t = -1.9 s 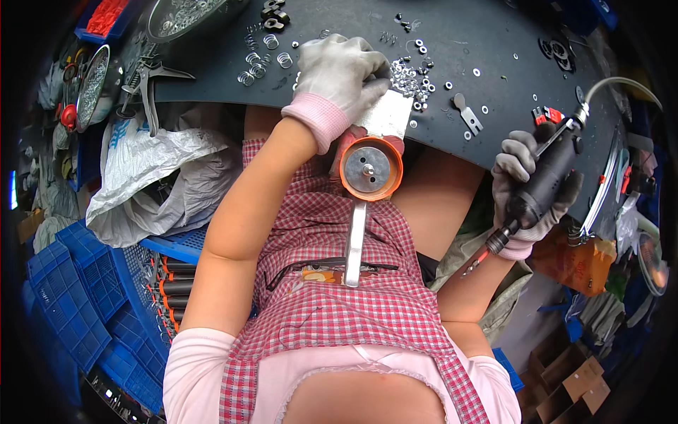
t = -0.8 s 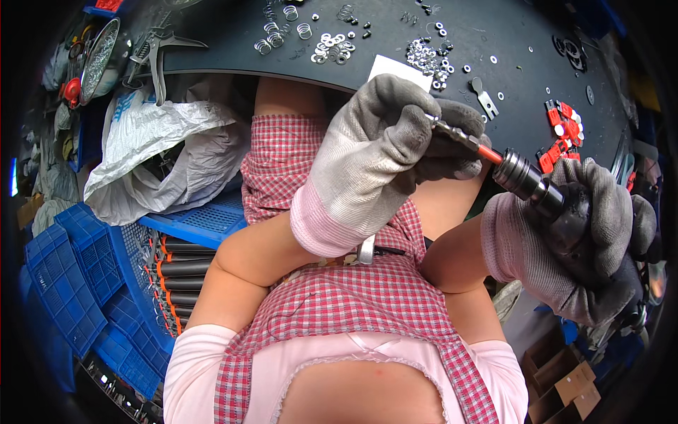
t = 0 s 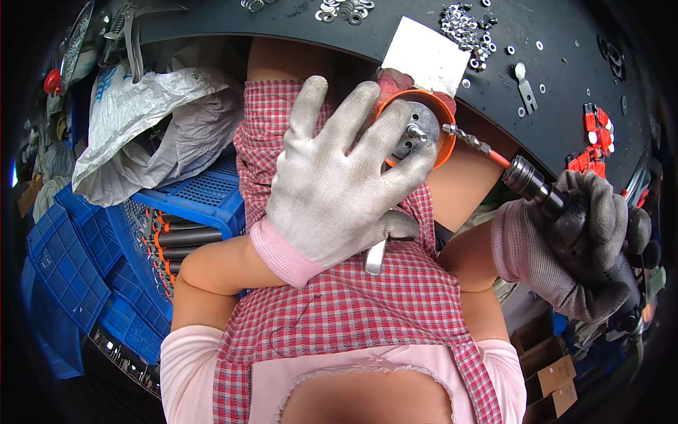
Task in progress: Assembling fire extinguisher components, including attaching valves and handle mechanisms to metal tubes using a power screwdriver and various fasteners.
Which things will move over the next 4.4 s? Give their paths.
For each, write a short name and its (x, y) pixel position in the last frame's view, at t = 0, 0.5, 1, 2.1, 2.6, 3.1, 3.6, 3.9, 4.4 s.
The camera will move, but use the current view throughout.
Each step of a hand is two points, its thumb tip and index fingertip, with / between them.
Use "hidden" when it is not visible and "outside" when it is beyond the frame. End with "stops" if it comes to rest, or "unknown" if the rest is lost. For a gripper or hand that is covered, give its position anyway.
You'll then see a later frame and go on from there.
black power screwdriver: (585, 242) (549, 212) (491, 138) (603, 268) (594, 274) (595, 270) hidden hidden hidden
handle and rod assembly with orange collar: (414, 130) (425, 141) (436, 135) (410, 128) stops
left hand: (397, 230)/(431, 155) (402, 218)/(429, 157) (410, 212)/(433, 159) (438, 32)/(433, 18) (448, 34)/(452, 15) (457, 27)/(462, 16) (458, 164)/(427, 36) (447, 168)/(403, 38) (439, 203)/(411, 105)
right hand: (609, 313)/(621, 250) (585, 314)/(614, 197) (641, 243)/outside (610, 285)/(662, 224) (605, 284)/(646, 232) (607, 282)/(644, 226) (635, 341)/(648, 308) unknown

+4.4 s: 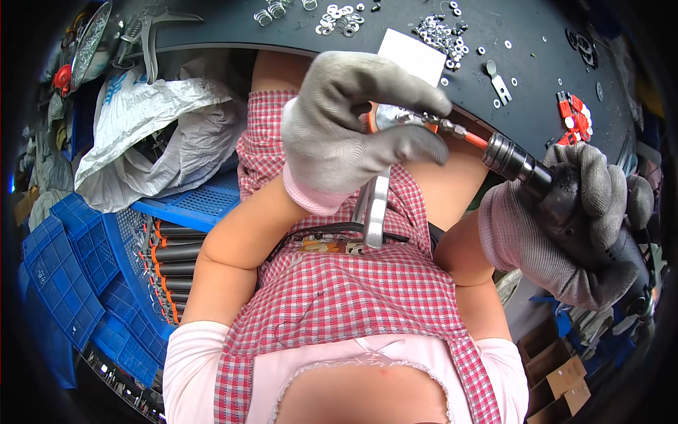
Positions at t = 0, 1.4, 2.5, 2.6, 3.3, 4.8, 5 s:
black power screwdriver: hidden (568, 107) (555, 54) stops
handle and rod assembly with orange collar: (394, 120) (394, 120) (438, 124) (431, 121) (423, 109) (412, 145) (409, 137)
left hand: (429, 163)/(397, 84) (334, 45)/(316, 26) (381, 123)/(382, 114) (386, 136)/(390, 127) (395, 150)/(403, 132) (414, 146)/(425, 96) (411, 146)/(423, 93)
right hand: (626, 284)/(633, 210) (578, 99)/(576, 80) unknown

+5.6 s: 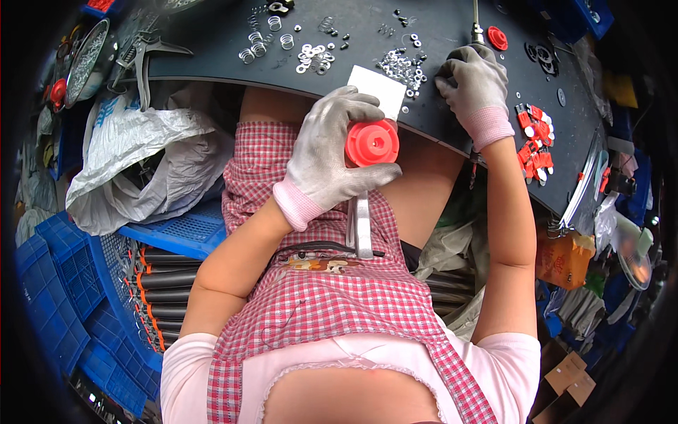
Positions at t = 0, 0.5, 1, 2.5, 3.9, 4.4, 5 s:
handle and rod assembly with orange collar: (368, 164) (362, 161) (361, 162) (360, 159) (360, 151) (511, 324) (546, 254)
red plastic piston disc: (374, 143) (369, 141) (374, 145) (369, 142) (368, 139) (547, 346) hidden
left hand: (387, 170)/(372, 115) (378, 165)/(377, 114) (379, 176)/(385, 121) (387, 168)/(377, 115) (387, 164)/(324, 77) (337, 250)/(307, 131) (70, 321)/(49, 233)
right hand: (446, 80)/(449, 70) (390, 145)/(397, 130) (398, 139)/(402, 124) (395, 157)/(386, 139) (386, 162)/(392, 106) (530, 365)/(583, 314) (541, 251)/(567, 248)

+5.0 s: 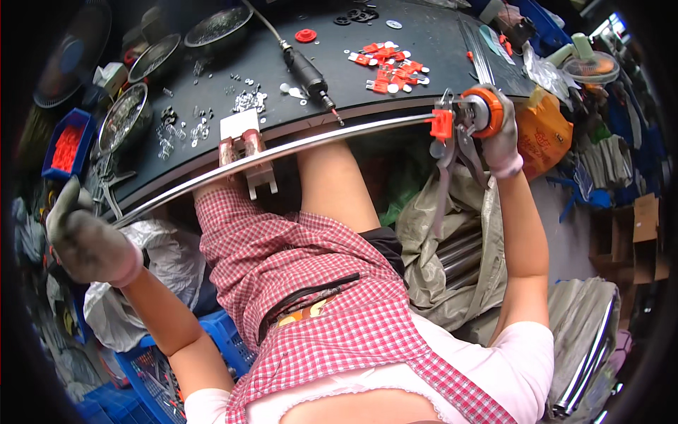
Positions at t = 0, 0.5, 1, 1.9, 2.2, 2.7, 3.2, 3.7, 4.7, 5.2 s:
handle and rod assembly with orange collar: (468, 114) (492, 74) (301, 137) (286, 193) (249, 232) (239, 235) (291, 168) (300, 189) (220, 274) (227, 250)
red plastic piston disc: hidden hidden hidden (460, 38) (419, 11) (437, 80) hidden hidden hidden hidden
shiny metal tube: hidden hidden hidden (478, 176) (495, 78) (477, 83) (405, 150) (418, 154) (339, 216) (346, 204)
left hand: (68, 214)/(72, 190) (250, 211)/(245, 214) (273, 199)/(276, 203) (254, 220)/(259, 231) (224, 269)/(240, 279) (209, 272)/(217, 264) (302, 186)/(282, 116) (325, 229)/(315, 130) (248, 282)/(230, 247) (250, 265)/(243, 229)
right hand: (462, 117)/(475, 91) (436, 95)/(476, 75) (369, 223)/(387, 192) (484, 166)/(475, 149) (459, 37)/(451, 27) (469, 84)/(441, 62) (321, 169)/(313, 145) (324, 193)/(316, 165) (345, 175)/(344, 172) (377, 202)/(374, 195)

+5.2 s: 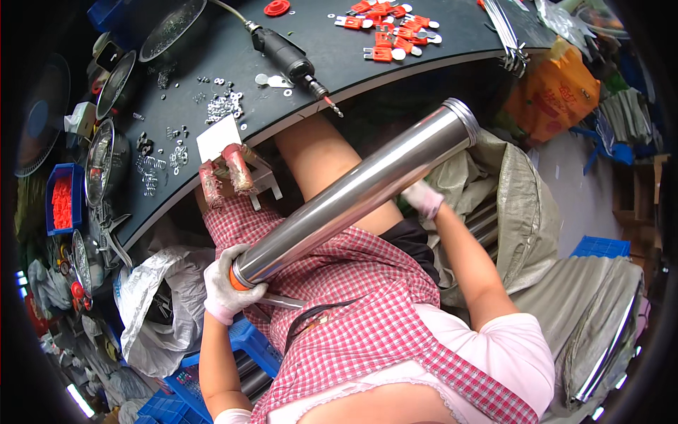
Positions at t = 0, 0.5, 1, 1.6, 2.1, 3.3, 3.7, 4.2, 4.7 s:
handle and rod assembly with orange collar: (237, 278) (222, 269) (217, 273) (217, 282) (163, 384) outside (202, 399) (215, 407) (215, 401)
shiny metal tube: (355, 196) (386, 213) (395, 238) (374, 248) (270, 263) (244, 421) (223, 399) (243, 377) (250, 375)
orange end cap: hidden (510, 165) (520, 197) (513, 196) (473, 163) hidden (252, 329) hidden hidden
left hand: (265, 286)/(248, 251) (235, 278)/(236, 242) (226, 286)/(235, 249) (235, 298)/(243, 224) (215, 327)/(196, 255) (224, 386)/(236, 401) (206, 354)/(215, 375) (229, 354)/(230, 382) (238, 354)/(225, 369)
right hand: (391, 181)/(385, 171) (498, 205)/(499, 131) (503, 225)/(506, 176) (514, 194)/(482, 129) (460, 133)/(426, 118) (289, 353)/(272, 373) (264, 341)/(230, 351) (266, 351)/(249, 354) (264, 353)/(252, 349)

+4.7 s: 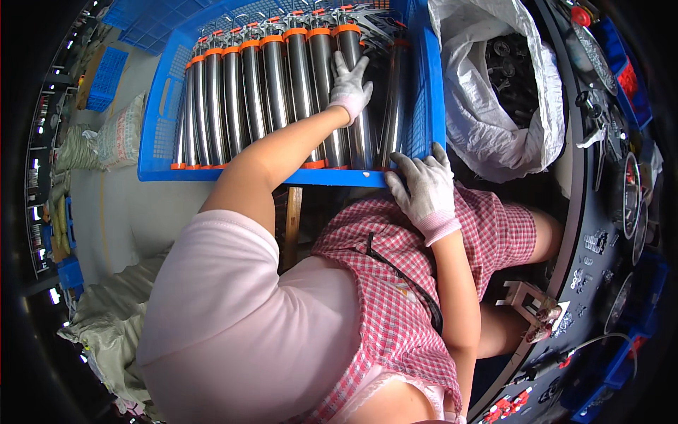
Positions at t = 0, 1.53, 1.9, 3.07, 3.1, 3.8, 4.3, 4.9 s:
bare metal trigger handle: hidden hidden hidden (554, 213) (559, 213) (580, 320) (552, 342) (562, 314)
small coil spring: hidden hidden hidden hidden hidden (570, 332) (539, 347) (551, 317)
left hand: (370, 85)/(362, 54) (462, 43)/(466, 36) (486, 85)/(492, 67) (553, 230)/(554, 209) (554, 234)/(557, 214) (563, 325)/(573, 320) (534, 336)/(543, 336) (551, 314)/(555, 316)
right hand: (390, 175)/(399, 157) (438, 204)/(439, 187) (455, 195)/(455, 178) (586, 270)/(589, 274) (581, 268)/(585, 271) (568, 337)/(574, 333) (533, 356)/(547, 355) (517, 389)/(525, 389)

